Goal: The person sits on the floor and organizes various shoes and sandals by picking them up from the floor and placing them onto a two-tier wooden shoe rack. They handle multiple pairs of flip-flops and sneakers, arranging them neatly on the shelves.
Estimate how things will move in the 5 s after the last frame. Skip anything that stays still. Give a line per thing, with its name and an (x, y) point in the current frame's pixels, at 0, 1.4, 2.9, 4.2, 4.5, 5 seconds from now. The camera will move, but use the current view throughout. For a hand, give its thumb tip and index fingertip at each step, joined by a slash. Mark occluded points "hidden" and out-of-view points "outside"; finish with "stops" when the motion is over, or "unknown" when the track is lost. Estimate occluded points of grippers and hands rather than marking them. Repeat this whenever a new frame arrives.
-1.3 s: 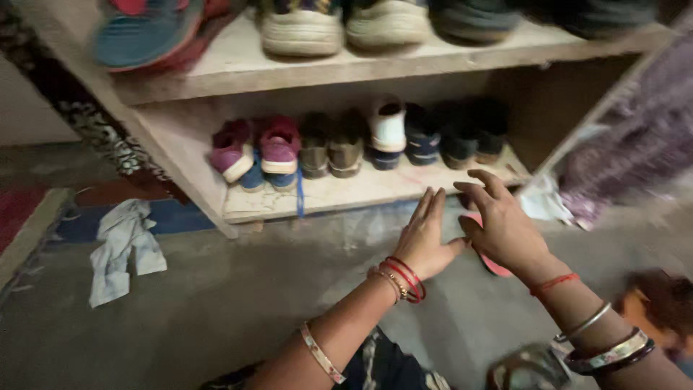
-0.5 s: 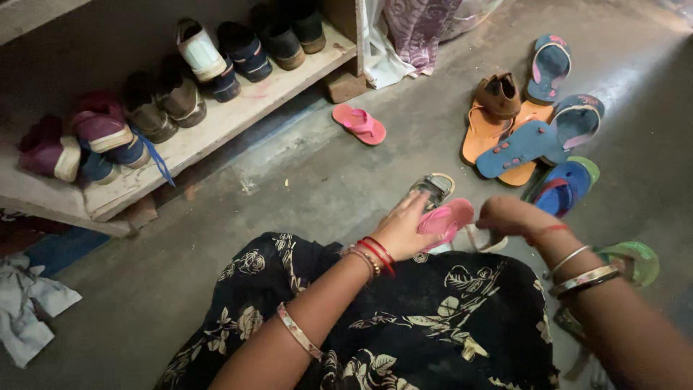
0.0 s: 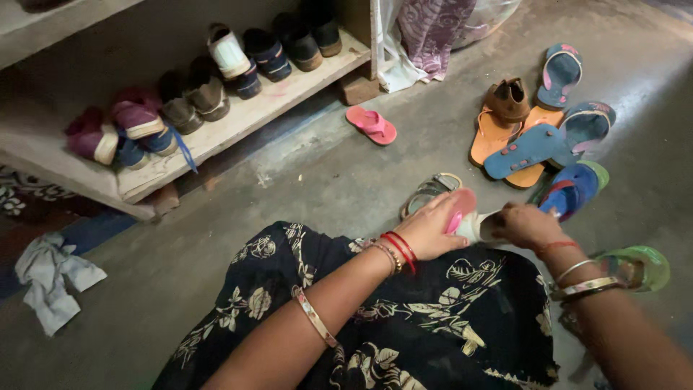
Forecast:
small white shoe: (482, 227) (290, 77) (242, 30) (259, 32) stops
left hand: (466, 242)/(461, 192) (338, 155)/(296, 102) (285, 133)/(263, 106) (442, 186)/(423, 133) (461, 212)/(443, 162) (447, 227)/(437, 192)
right hand: (493, 236)/(500, 221) (333, 97)/(356, 83) (266, 53)/(258, 5) (483, 155)/(490, 112) (510, 188)/(517, 153) (451, 215)/(453, 202)

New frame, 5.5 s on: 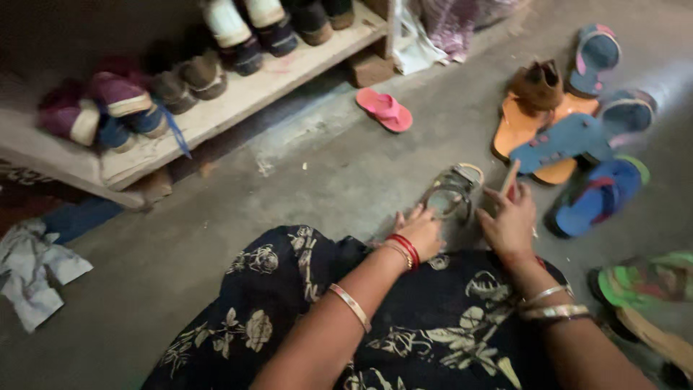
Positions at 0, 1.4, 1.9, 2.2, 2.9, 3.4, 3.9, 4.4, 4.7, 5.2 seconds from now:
larger pink flip-flop: (509, 190) hidden hidden hidden hidden (494, 197) stops
olive strapped sandal: (450, 193) (149, 72) (112, 27) (124, 30) (144, 51) stops
olive strapped sandal: (653, 338) (653, 338) (653, 338) (653, 338) (653, 338) (653, 338) (653, 338) (653, 338) (623, 344) (663, 340)
left hand: (442, 246)/(437, 228) (185, 124)/(123, 84) (155, 123)/(112, 100) (154, 121)/(111, 97) (199, 108)/(162, 82) (342, 117)/(308, 69) (486, 170)/(469, 114) (550, 230)/(548, 174) (552, 248)/(552, 192) (540, 247)/(537, 192)
right hand: (478, 214)/(489, 193) (202, 108)/(194, 61) (149, 62)/(135, 16) (154, 60)/(139, 19) (198, 83)/(160, 12) (351, 92)/(361, 19) (542, 138)/(556, 118) (643, 247)/(651, 256) (595, 309)/(615, 307) (643, 286)/(660, 286)

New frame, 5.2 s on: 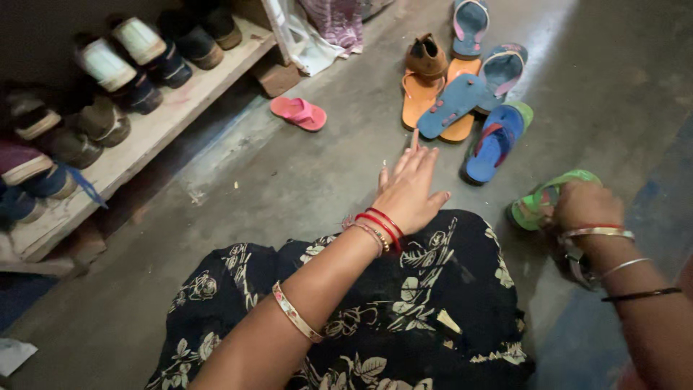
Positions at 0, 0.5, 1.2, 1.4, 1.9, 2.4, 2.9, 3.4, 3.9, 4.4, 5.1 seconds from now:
olive strapped sandal: (30, 114) (30, 114) (30, 114) (30, 114) (30, 114) (24, 110) (38, 107) (20, 114) (33, 129) stops
olive strapped sandal: (572, 247) (494, 121) (231, 105) (165, 125) outside (29, 72) (59, 87) (65, 106) stops
left hand: (447, 197)/(433, 149) (438, 183)/(419, 136) (280, 124)/(235, 92) (214, 145)/(170, 121) (59, 146)/outside (55, 126)/(16, 109) (9, 130)/outside (72, 144)/outside (206, 141)/(138, 88) (345, 148)/(300, 82) (471, 188)/(449, 128)
right hand: (555, 206)/(569, 202) (540, 99)/(536, 75) (303, 117)/(294, 88) (240, 138)/(237, 111) (95, 117)/(79, 88) (76, 87)/(64, 54) (90, 100)/(90, 80) (82, 120)/(98, 89) (177, 113)/(185, 88) (325, 109)/(331, 72) (525, 128)/(527, 114)

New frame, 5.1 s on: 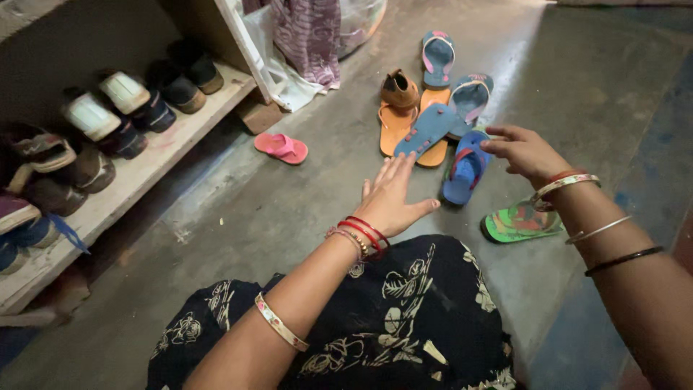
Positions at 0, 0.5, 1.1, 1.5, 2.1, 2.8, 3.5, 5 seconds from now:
green flip-flop: (523, 222) (522, 211) (529, 188) (451, 141) (274, 108) (174, 131) outside outside
left hand: (437, 207)/(412, 151) (451, 221)/(430, 171) (460, 224)/(438, 173) (456, 201)/(416, 146) (350, 153)/(304, 120) (238, 151)/(204, 131) (52, 12)/outside (66, 21)/outside
right hand: (483, 146)/(485, 132) (502, 220)/(493, 202) (524, 179)/(519, 178) (463, 131)/(455, 119) (319, 136)/(303, 90) (269, 135)/(262, 121) outside outside

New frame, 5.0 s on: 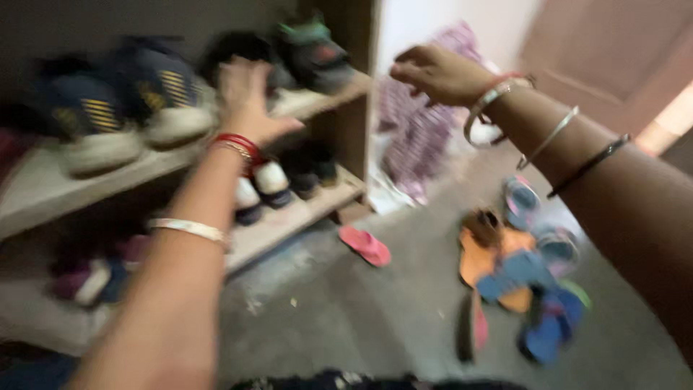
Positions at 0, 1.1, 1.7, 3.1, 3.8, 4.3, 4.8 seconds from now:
green flip-flop: (574, 294) (574, 294) (558, 314) (443, 168) (255, 30) (239, 30) (241, 39)
blue flip-flop with red strap: (552, 323) (547, 321) (453, 293) stops
left hand: (298, 127)/(265, 62) (519, 336)/(521, 281) (516, 345)/(515, 292) (448, 220)/(404, 165) (249, 81)/(203, 61) (285, 140)/(217, 86) (287, 143)/(219, 86)
right hand: (398, 70)/(401, 64) (553, 331)/(555, 323) (549, 310)/(561, 304) (480, 210)/(475, 162) (263, 98)/(257, 49) (228, 68)/(232, 37) (237, 64)/(241, 20)

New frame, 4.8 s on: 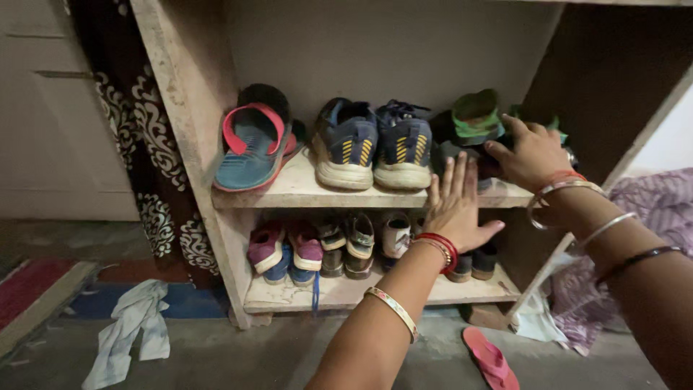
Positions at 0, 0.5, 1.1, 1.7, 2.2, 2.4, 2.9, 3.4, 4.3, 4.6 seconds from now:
left hand: (501, 225)/(469, 158) (519, 252)/(488, 188) outside outside outside outside outside outside outside outside/(520, 384)
right hand: (488, 146)/(506, 115) (634, 234)/(645, 213) outside outside outside outside outside outside outside outside

